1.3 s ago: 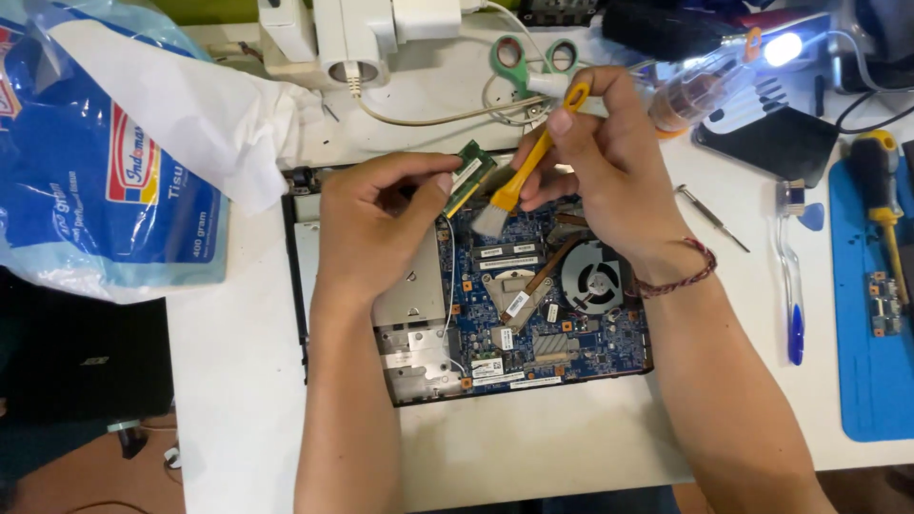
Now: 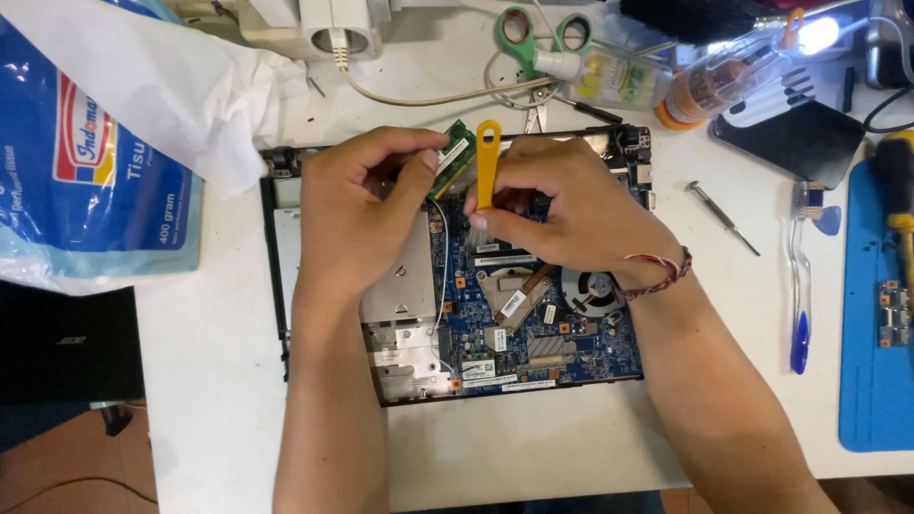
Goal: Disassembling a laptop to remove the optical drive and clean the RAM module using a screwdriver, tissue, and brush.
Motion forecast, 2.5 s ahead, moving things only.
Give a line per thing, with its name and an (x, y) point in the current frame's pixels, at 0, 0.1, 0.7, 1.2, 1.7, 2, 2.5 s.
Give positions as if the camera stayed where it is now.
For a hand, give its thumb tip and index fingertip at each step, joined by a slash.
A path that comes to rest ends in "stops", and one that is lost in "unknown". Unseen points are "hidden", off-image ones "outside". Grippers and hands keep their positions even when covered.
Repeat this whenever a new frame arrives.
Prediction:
yellow-handled brush: (486, 190) (485, 191) (469, 187) (500, 165) (492, 187) (490, 189) (493, 179)
right hand: (468, 219)/(465, 209) (471, 226)/(465, 216) (472, 223)/(479, 232) (499, 212)/(473, 198) (497, 226)/(504, 232) (497, 229)/(486, 226) (506, 223)/(484, 212)

